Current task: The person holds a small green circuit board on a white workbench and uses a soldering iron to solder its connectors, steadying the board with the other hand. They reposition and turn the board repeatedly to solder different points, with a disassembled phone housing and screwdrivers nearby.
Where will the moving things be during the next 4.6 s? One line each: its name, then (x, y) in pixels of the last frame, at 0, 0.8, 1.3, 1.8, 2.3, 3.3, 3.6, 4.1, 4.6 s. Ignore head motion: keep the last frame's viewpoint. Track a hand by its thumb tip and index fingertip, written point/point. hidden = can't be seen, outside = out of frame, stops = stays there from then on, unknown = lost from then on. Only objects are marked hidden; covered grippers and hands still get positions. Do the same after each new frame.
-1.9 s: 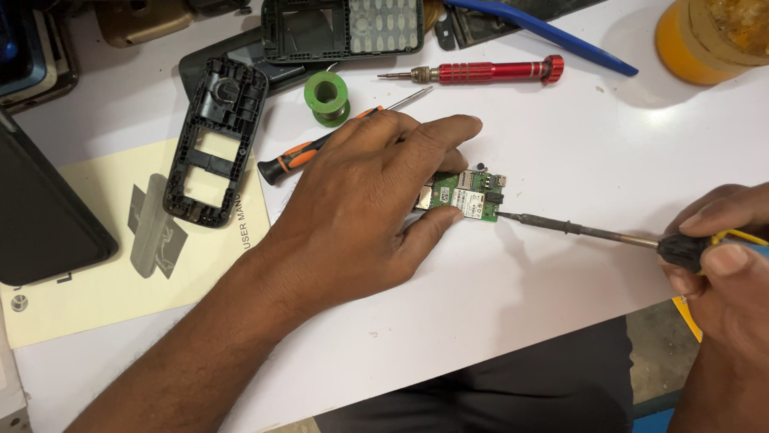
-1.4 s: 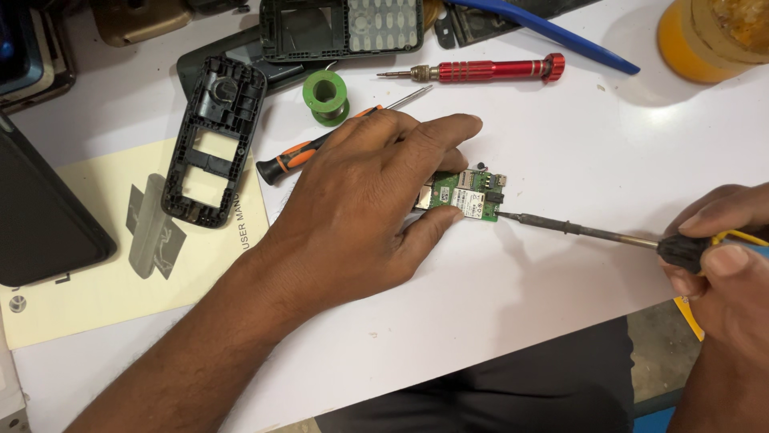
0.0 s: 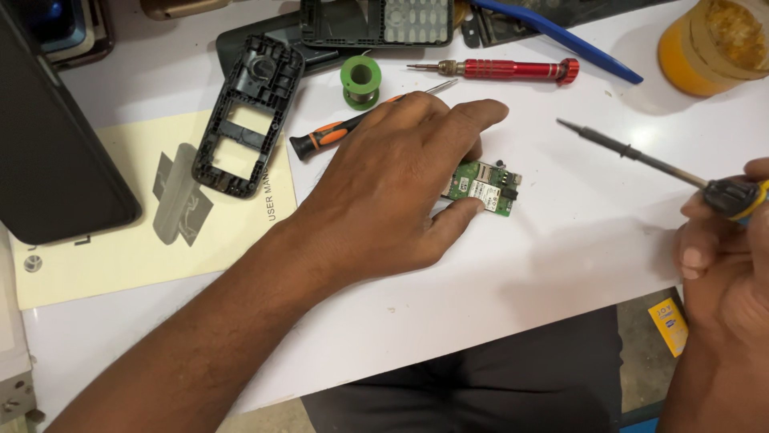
green phone circuit board: (464, 184) (462, 185) (486, 177) (506, 189) (510, 180) stops
blue-handled soldering iron: (685, 177) (688, 191) (677, 219) (664, 249) (660, 262) (653, 259) stops
left hand: (469, 203)/(496, 110) (421, 200)/(484, 101) (474, 183)/(491, 115) (449, 203)/(512, 131) (464, 274)/(522, 156) (440, 245)/(515, 150) stops
right hand: (761, 208)/(739, 197) (763, 230)/(735, 241) (756, 244)/(734, 235) (731, 262)/(716, 238) (715, 275)/(703, 242) (715, 271)/(698, 243) (711, 274)/(698, 243) (707, 268)/(693, 241) (703, 266)/(688, 240)

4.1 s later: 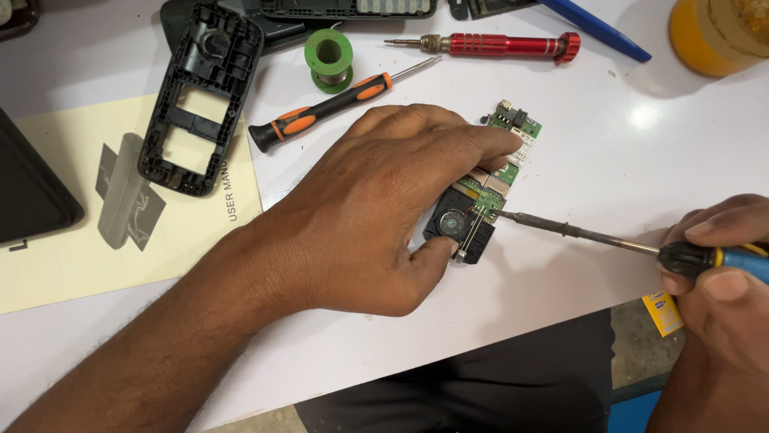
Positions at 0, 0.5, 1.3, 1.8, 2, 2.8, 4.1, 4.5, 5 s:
left hand: (424, 243)/(502, 141) (424, 244)/(505, 137) (444, 260)/(507, 138) (447, 270)/(510, 138) (449, 269)/(509, 141) stops
right hand: (706, 263)/(693, 234) (703, 261)/(687, 232) (690, 269)/(689, 243) (683, 270)/(678, 244) (681, 276)/(680, 246) (688, 274)/(687, 244) (690, 263)/(680, 242) stops

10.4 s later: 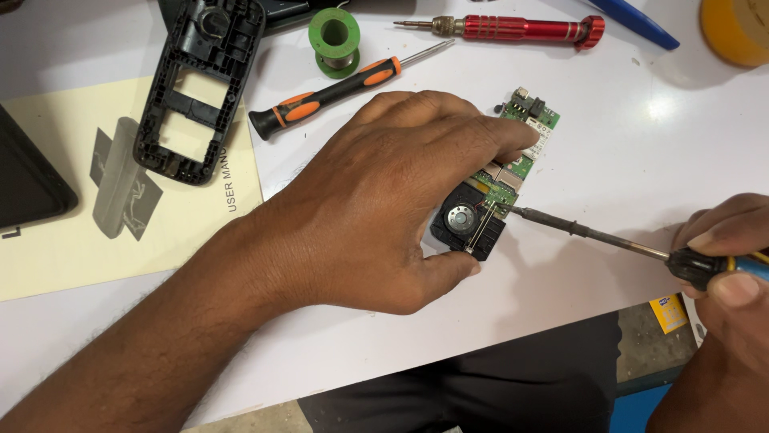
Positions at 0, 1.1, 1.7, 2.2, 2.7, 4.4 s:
blue-handled soldering iron: (660, 255) (657, 256) (657, 256) (658, 255) (657, 255) (670, 231)
right hand: (712, 265)/(698, 247) (707, 269)/(692, 247) (706, 266)/(694, 245) (709, 266)/(692, 245) (714, 265)/(691, 245) (733, 243)/(714, 229)

